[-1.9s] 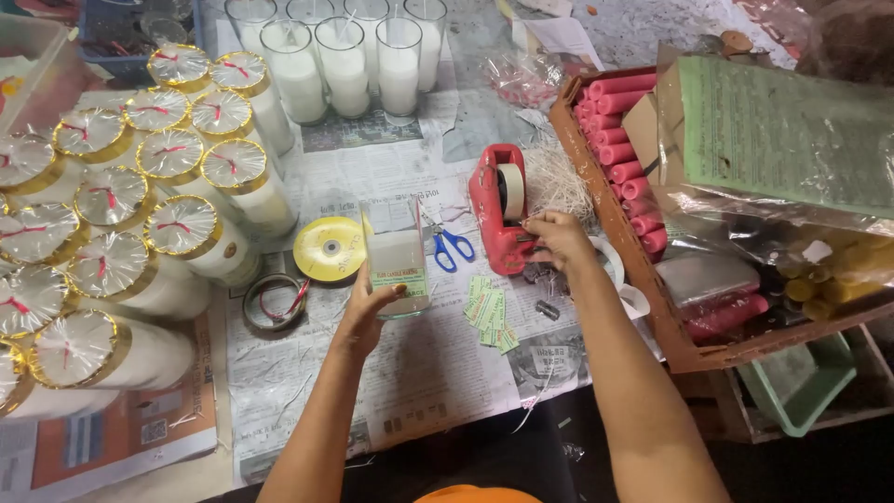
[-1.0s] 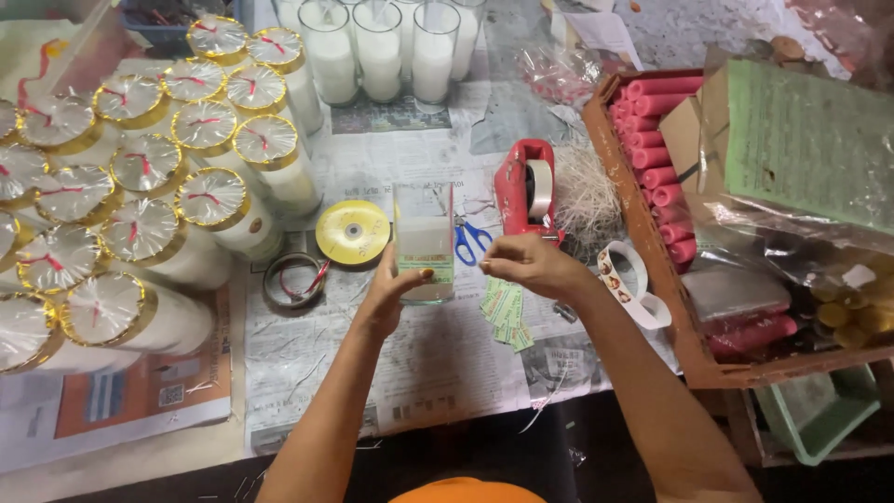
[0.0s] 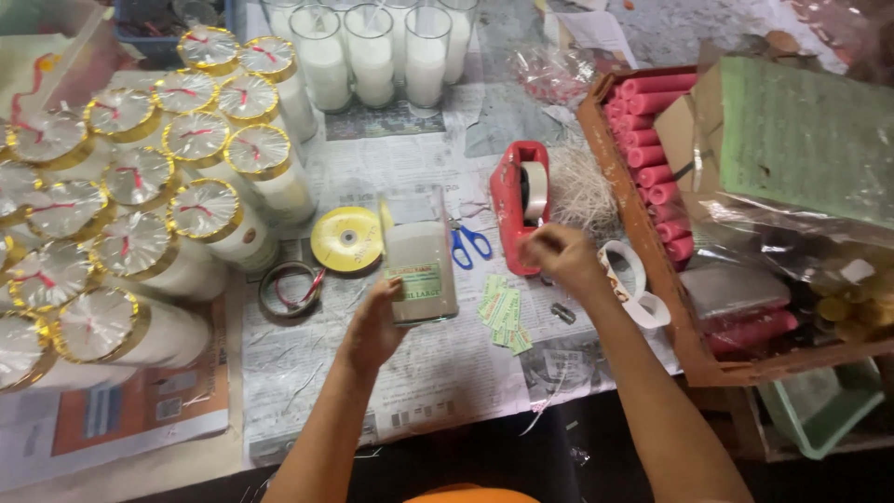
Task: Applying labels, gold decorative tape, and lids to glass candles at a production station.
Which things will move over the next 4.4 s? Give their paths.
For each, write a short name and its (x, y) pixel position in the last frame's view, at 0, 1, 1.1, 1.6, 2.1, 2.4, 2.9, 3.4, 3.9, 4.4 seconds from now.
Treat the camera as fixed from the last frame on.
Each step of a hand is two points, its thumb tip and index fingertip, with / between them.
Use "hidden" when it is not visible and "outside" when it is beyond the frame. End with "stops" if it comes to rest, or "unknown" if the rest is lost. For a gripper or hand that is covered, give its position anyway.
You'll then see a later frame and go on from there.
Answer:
white glass candle: (418, 258) (402, 246) (402, 246) (400, 247) (395, 253) (397, 253) (397, 255) (414, 248) stops
roll of stickers on white backing: (629, 284) (629, 284) (629, 284) (629, 284) (629, 284) (629, 284) (629, 284) (621, 275) (630, 272) (640, 261)
left hand: (399, 274)/(410, 263) (420, 281)/(402, 242) (425, 282)/(400, 242) (451, 288)/(404, 234) (439, 296)/(384, 229) (439, 294)/(384, 230) (409, 265)/(385, 235) (447, 271)/(402, 220) (550, 326)/(552, 327) (612, 283)/(611, 278)
right hand: (524, 247)/(520, 247) (531, 269)/(537, 272) (532, 279)/(536, 275) (469, 278)/(464, 295) (450, 273)/(454, 294) (453, 275)/(455, 293) (419, 317)/(436, 318) (633, 304)/(636, 294) (626, 288)/(628, 282) (625, 280)/(616, 273)

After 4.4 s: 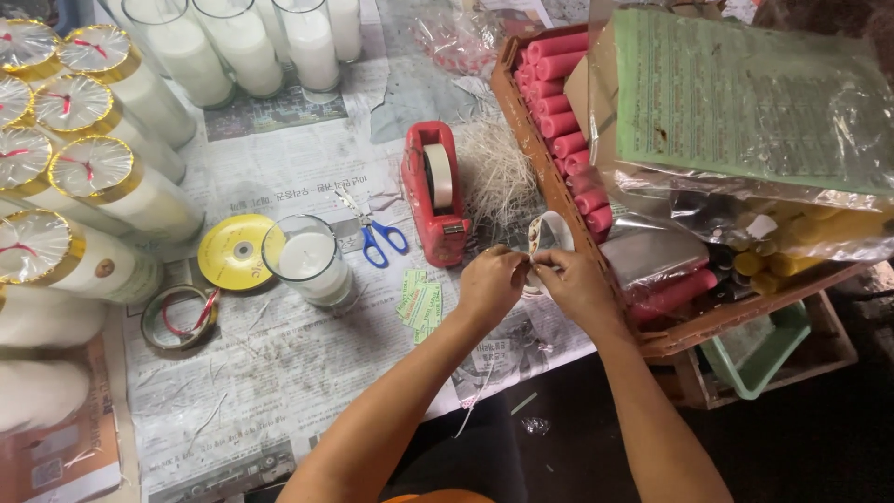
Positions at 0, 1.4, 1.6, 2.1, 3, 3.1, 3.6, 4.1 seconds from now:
white glass candle: (309, 263) (309, 263) (315, 257) (318, 306) (304, 293) (299, 287) (295, 273) (295, 275)
roll of stickers on white backing: (548, 246) (536, 264) stops
small round sticker: hidden (418, 289) (387, 292) (308, 287) hidden hidden hidden hidden
left hand: (528, 269)/(527, 264) (320, 303)/(249, 242) (326, 272)/(297, 221) (262, 264)/(323, 258) (289, 291)/(299, 239) (290, 297)/(287, 238) (192, 350)/(188, 336) (180, 355)/(177, 342)
right hand: (536, 267)/(527, 260) (429, 301)/(426, 298) (395, 298)/(392, 292) (313, 284)/(319, 285) (292, 312)/(327, 239) (287, 313)/(321, 235) (296, 324)/(327, 233) (435, 375)/(432, 349)

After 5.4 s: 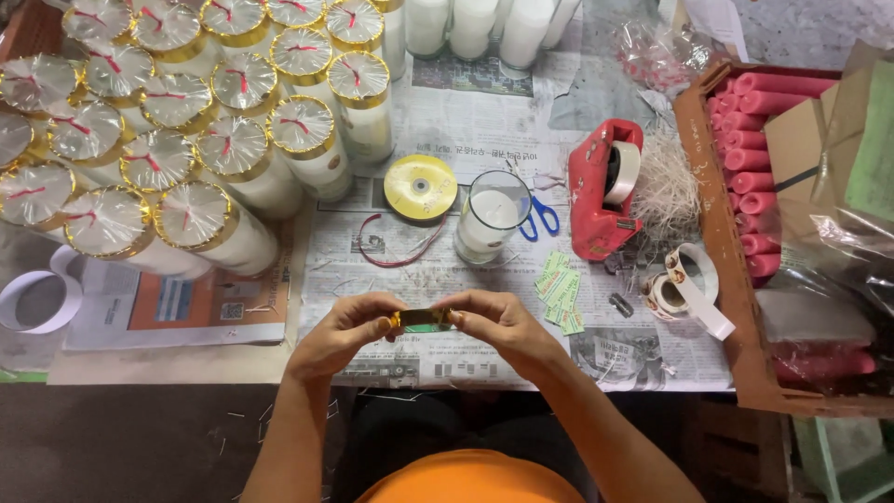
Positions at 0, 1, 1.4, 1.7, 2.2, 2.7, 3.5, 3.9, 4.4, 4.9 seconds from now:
roll of gold tape: (420, 320) (450, 295) (444, 287) (444, 288) (446, 300) (458, 304) (389, 207) (390, 205) stops
left hand: (391, 320)/(409, 312) (445, 317)/(454, 305) (454, 316)/(458, 309) (453, 313)/(456, 307) (453, 314)/(457, 305) (472, 318)/(469, 312) (416, 229)/(395, 239) (416, 226)/(397, 233) stops
right hand: (455, 315)/(436, 305) (496, 288)/(486, 278) (481, 287)/(474, 281) (482, 286)/(478, 284) (487, 292)/(484, 286) (486, 298)/(484, 293) (543, 239)/(545, 236) (542, 237)/(545, 233) (543, 234)/(546, 230) (533, 211)/(537, 206)

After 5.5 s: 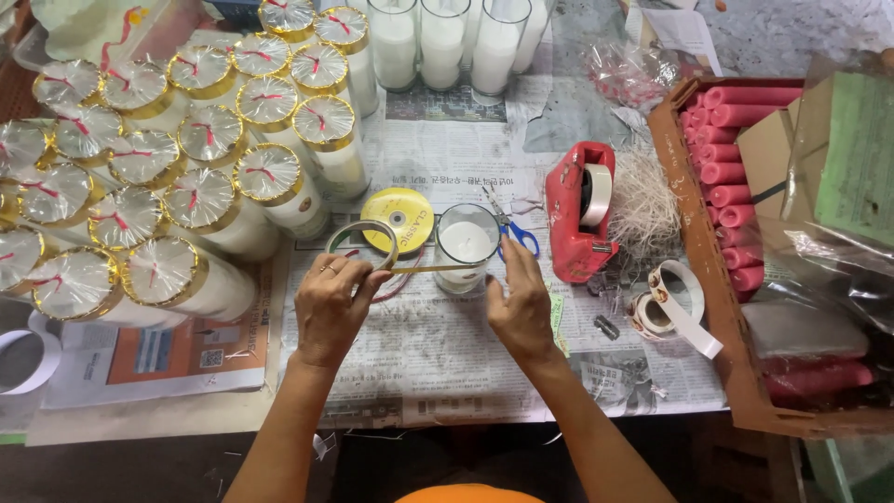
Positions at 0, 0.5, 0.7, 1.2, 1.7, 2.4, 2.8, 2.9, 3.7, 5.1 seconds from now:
white glass candle: (465, 247) (465, 249) (466, 254) (470, 262) (472, 262) (470, 264) (468, 263) (467, 262) (471, 268) (467, 259)
roll of gold tape: (363, 250) (361, 229) (377, 212) (418, 216) (404, 238) (394, 214) (419, 211) (406, 225) (400, 256) (397, 241)
left hand: (387, 272)/(370, 279) (388, 252)/(370, 257) (403, 233)/(387, 237) (436, 244)/(420, 242) (441, 260)/(419, 267) (414, 251)/(394, 246) (437, 247)/(418, 239) (438, 259)/(415, 255) (428, 285)/(405, 288) (419, 276)/(397, 276)
right hand: (498, 280)/(502, 234) (443, 274)/(495, 218) (446, 282)/(492, 224) (472, 297)/(478, 224) (442, 299)/(503, 238) (450, 298)/(492, 229) (461, 300)/(477, 221) (472, 299)/(470, 215) (437, 295)/(497, 240) (434, 282)/(498, 234)

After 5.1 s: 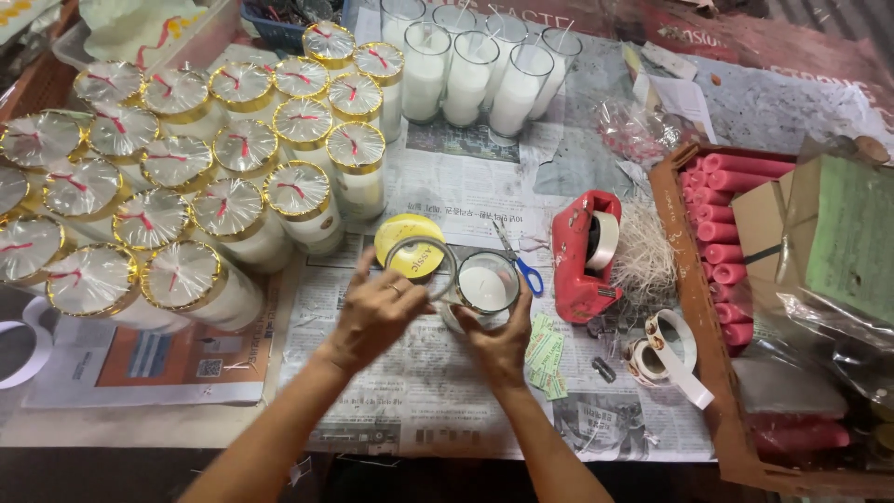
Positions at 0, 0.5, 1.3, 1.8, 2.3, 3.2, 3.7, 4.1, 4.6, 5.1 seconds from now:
roll of gold tape: (420, 268) (442, 235) (426, 295) (413, 235) (441, 239) (415, 285) (432, 223) (440, 241) (420, 288) (381, 243)
left hand: (439, 304)/(417, 302) (451, 271)/(435, 267) (466, 312)/(448, 317) (421, 270)/(405, 268) (447, 269)/(436, 263) (448, 316)/(427, 319) (440, 258)/(430, 253) (445, 273)/(436, 267) (457, 312)/(441, 316) (388, 279)/(376, 278)
right hand: (451, 311)/(516, 270) (479, 339)/(490, 268) (462, 326)/(499, 248) (463, 329)/(491, 259) (480, 336)/(505, 251) (452, 322)/(492, 257) (464, 331)/(483, 261) (482, 336)/(502, 248) (457, 327)/(485, 246) (461, 325)/(490, 261)

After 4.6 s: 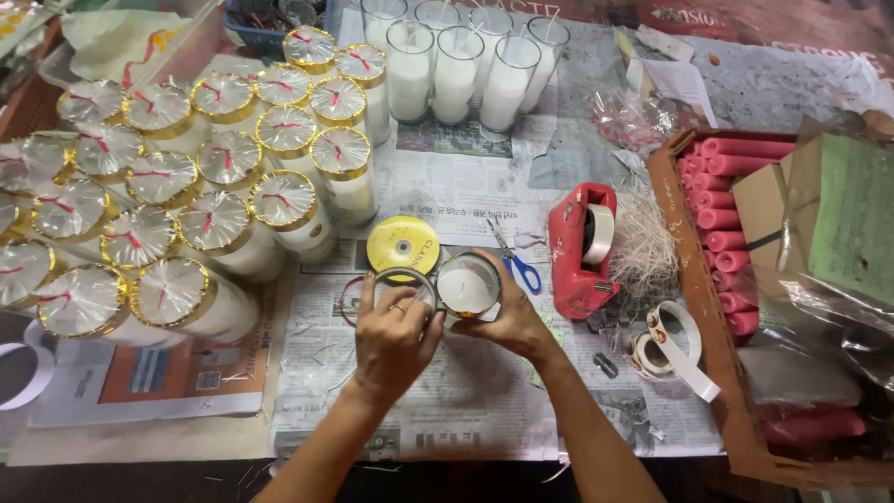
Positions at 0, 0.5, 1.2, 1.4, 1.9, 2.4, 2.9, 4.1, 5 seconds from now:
roll of gold tape: (401, 295) (360, 251) (436, 234) (432, 235) (422, 245) (419, 237) (417, 239) (343, 290) (343, 290)
blue-handled scissors: (513, 258) (513, 258) (513, 258) (513, 258) (503, 246) (495, 264) (466, 265) (499, 260) (499, 260)
left hand: (445, 315)/(428, 321) (373, 286)/(361, 285) (439, 264)/(436, 258) (437, 264)/(437, 263) (434, 269)/(432, 270) (428, 267)/(427, 269) (430, 269)/(428, 272) (488, 336)/(448, 263) (419, 353)/(362, 288)
right hand: (445, 331)/(471, 247) (449, 329)/(476, 261) (478, 338)/(467, 265) (522, 284)/(518, 263) (515, 280)/(512, 259) (528, 287)/(532, 269) (475, 270)/(485, 257) (623, 259)/(618, 254) (599, 316)/(602, 316)

